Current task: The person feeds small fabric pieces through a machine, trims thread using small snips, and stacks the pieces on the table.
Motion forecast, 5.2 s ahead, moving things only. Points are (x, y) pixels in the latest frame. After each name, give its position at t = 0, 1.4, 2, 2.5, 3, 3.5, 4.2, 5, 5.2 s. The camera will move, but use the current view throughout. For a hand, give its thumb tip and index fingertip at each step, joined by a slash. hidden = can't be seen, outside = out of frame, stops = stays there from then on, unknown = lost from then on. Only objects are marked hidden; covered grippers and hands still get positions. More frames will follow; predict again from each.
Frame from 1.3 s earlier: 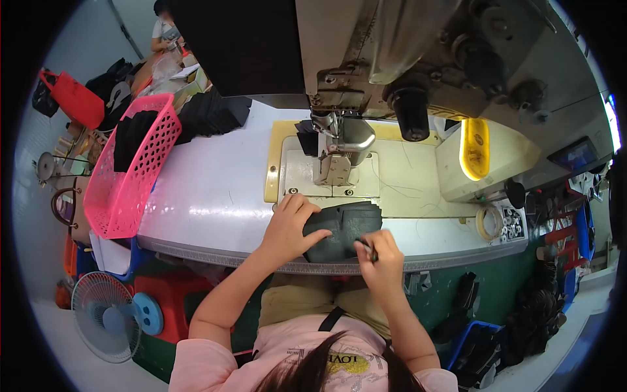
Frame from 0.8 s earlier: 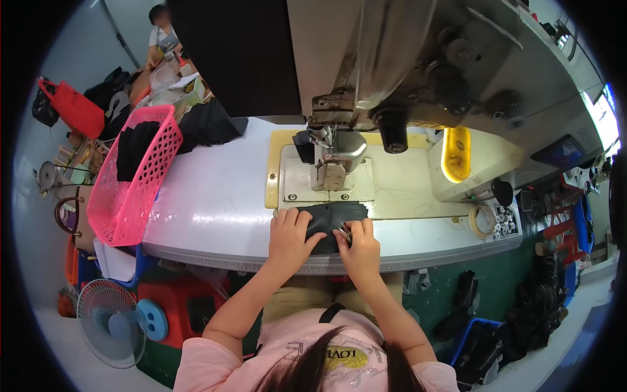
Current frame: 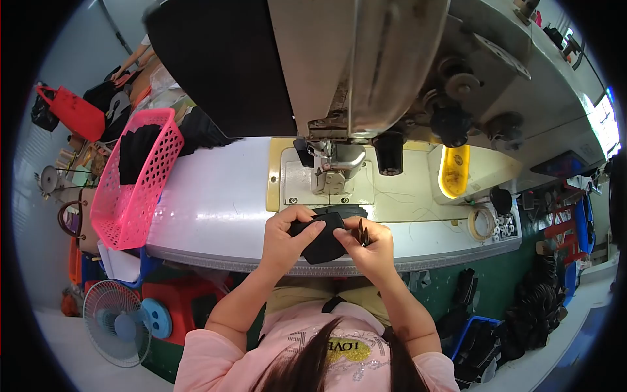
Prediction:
small thread snips: (362, 233) (386, 220) (382, 219) (381, 218) (380, 218) (379, 219) (353, 236) stops
black fabric piece: (321, 238) (307, 171) (307, 167) (299, 160) (243, 170) (310, 152) (304, 154) stops
left hand: (321, 224)/(312, 229) (318, 158)/(312, 147) (316, 153)/(311, 138) (277, 142)/(279, 129) (243, 157)/(243, 157) (301, 123)/(304, 126) (312, 206)/(305, 204) (320, 223)/(311, 227) (321, 220)/(309, 225)
right hand: (335, 232)/(340, 229) (376, 207)/(375, 211) (373, 208)/(371, 211) (373, 210)/(371, 213) (368, 209)/(369, 211) (368, 209)/(368, 212) (346, 230)/(350, 227) (331, 235)/(338, 231) (334, 228)/(341, 226)

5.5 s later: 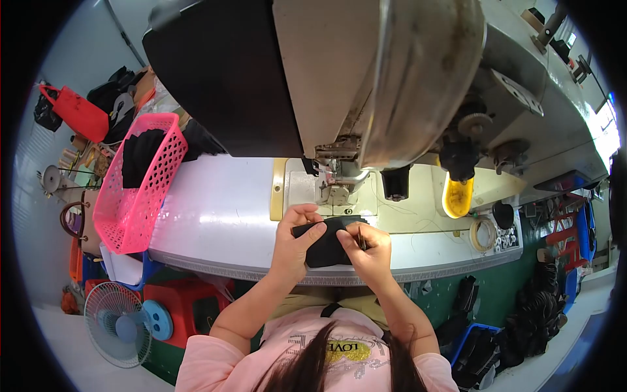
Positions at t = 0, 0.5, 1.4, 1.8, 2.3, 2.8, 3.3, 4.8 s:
small thread snips: (361, 240) (378, 224) (388, 226) (384, 226) (380, 228) (381, 227) (349, 240) (359, 238)
black fabric piece: (322, 242) (316, 190) (315, 185) (311, 181) (253, 166) (313, 169) (306, 166) (306, 166)
left hand: (326, 222)/(319, 219) (324, 171)/(321, 164) (322, 164)/(314, 148) (303, 156)/(297, 142) (253, 152)/(254, 149) (310, 134)/(311, 137) (321, 243)/(314, 229) (329, 224)/(326, 216)
right hand: (339, 234)/(345, 239) (359, 215)/(360, 213) (379, 213)/(374, 214) (375, 215)/(374, 220) (374, 217)/(372, 222) (371, 217)/(373, 221) (340, 244)/(349, 237) (338, 231)/(342, 236)

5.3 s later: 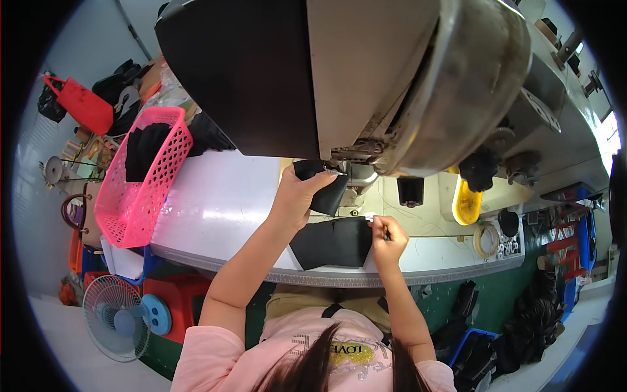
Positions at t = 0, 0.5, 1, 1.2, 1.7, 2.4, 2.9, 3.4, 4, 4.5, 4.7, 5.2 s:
small thread snips: (385, 233) (397, 231) (393, 232) (391, 232) (389, 230) (359, 241) (362, 249) (366, 242) (389, 233) (390, 228) (395, 228) (386, 237)
black fabric piece: (323, 189) (323, 188) (323, 182) (317, 179) (265, 166) (311, 166) (311, 166) (311, 166) hidden hidden hidden hidden
black fabric piece: (331, 243) (331, 243) (331, 243) (331, 243) (331, 243) (331, 243) (325, 246) (328, 241) (323, 189) (324, 188) (325, 186) (319, 178)
left hand: (334, 173)/(330, 165) (332, 171)/(324, 156) (328, 163)/(322, 145) (303, 155)/(299, 143) (266, 152)/(264, 160) (321, 239)/(316, 226) (329, 235)/(321, 237) (331, 224)/(330, 217) (334, 173)/(330, 164) (334, 171)/(324, 160) (332, 167)/(325, 150) (299, 153)/(294, 139)
right hand: (374, 219)/(376, 220) (388, 217)/(386, 221) (383, 218)/(381, 224) (383, 218)/(381, 223) (379, 216)/(377, 222) (348, 237)/(355, 232) (341, 245)/(347, 239) (345, 235)/(347, 241) (378, 220)/(378, 222) (381, 215)/(378, 219) (388, 214)/(379, 216) (374, 225)/(377, 227)

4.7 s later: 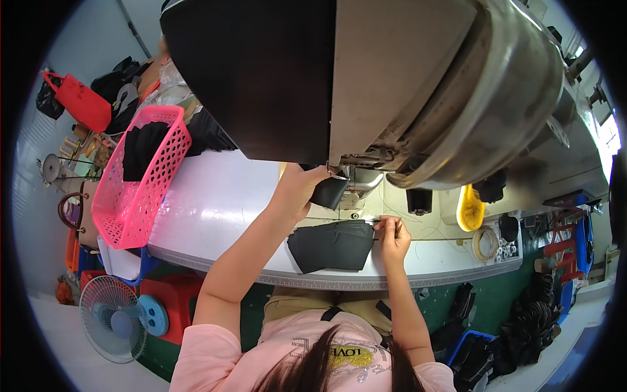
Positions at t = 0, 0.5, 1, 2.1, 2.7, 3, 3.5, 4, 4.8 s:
small thread snips: (396, 231) (387, 241) (383, 240) (363, 260) (369, 249) (374, 239) (388, 237) stops
black fabric piece: (327, 189) (321, 182) (308, 169) (313, 171) (313, 171) (313, 171) hidden hidden hidden
black fabric piece: (331, 246) (331, 246) (331, 246) (325, 253) (325, 247) (327, 217) (325, 191) (327, 187) (301, 170)
left hand: (335, 170)/(328, 153) (302, 156)/(296, 141) (292, 152)/(292, 150) (330, 243)/(324, 243) (330, 225)/(324, 224) (336, 201)/(331, 205) (336, 174)/(330, 163) (336, 166)/(328, 150) (279, 154)/(282, 150)
right hand: (389, 218)/(380, 220) (375, 229)/(378, 231) (374, 228)/(377, 231) (341, 257)/(348, 248) (347, 241)/(350, 244) (350, 229)/(349, 229) (381, 222)/(380, 226) (378, 224)/(378, 229) (376, 224)/(375, 228)

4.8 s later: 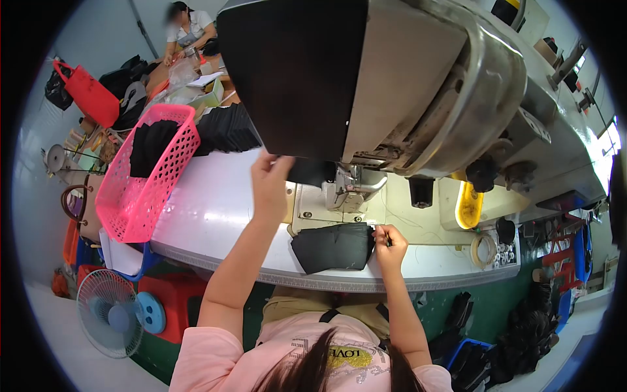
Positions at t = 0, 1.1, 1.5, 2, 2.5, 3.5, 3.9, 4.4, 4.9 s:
small thread snips: (388, 241) (357, 254) (355, 260) (370, 256) (374, 240) (384, 240) (383, 241) (383, 239) (380, 244)
black fabric piece: (333, 247) (335, 248) (328, 254) (329, 255) (332, 237) (334, 190) (332, 185) (310, 175) (323, 174)
left hand: (290, 155)/(293, 151) (324, 248)/(319, 233) (326, 250)/(324, 247) (330, 240)/(323, 243) (342, 223)/(337, 218) (342, 174)/(335, 161) (330, 161)/(325, 148) (293, 164)/(290, 170) (315, 165)/(315, 174)
right hand: (378, 227)/(377, 231) (347, 249)/(357, 243) (342, 255)/(351, 248) (344, 252)/(350, 250) (352, 233)/(351, 234) (371, 230)/(373, 232) (371, 231)/(373, 233) (371, 230)/(373, 233) (366, 233)/(371, 235)

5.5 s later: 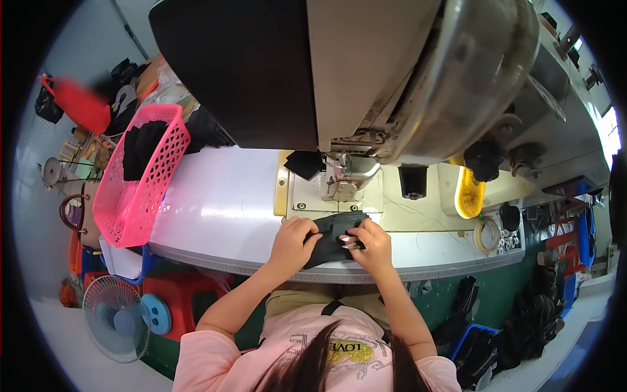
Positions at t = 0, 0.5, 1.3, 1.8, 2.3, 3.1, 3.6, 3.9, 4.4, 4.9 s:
small thread snips: (353, 243) (362, 247) (377, 230) (381, 234) (380, 233) (347, 246) (347, 248) (347, 247) (359, 248) (362, 235)
black fabric piece: (329, 240) (322, 246) (321, 183) (321, 181) (323, 176) (281, 181) (303, 164) stops
black fabric piece: hidden hidden (326, 239) (326, 239) (326, 239) (326, 239) (326, 239) (325, 240) (320, 243) (322, 227)
left hand: (320, 242)/(311, 235) (329, 234)/(317, 238) (333, 166)/(325, 162) (331, 162)/(323, 152) (330, 155)/(323, 136) (270, 165)/(267, 176) (314, 224)/(307, 219) (317, 236)/(311, 232) (327, 234)/(314, 235) (332, 213)/(330, 213)
right hand: (349, 238)/(354, 233) (342, 242)/(347, 237) (359, 219)/(360, 219) (367, 222)/(370, 224) (365, 223)/(370, 223) (347, 238)/(346, 234) (342, 243)/(348, 232) (342, 241)/(349, 232) (337, 241)/(343, 239) (342, 227)/(342, 227)

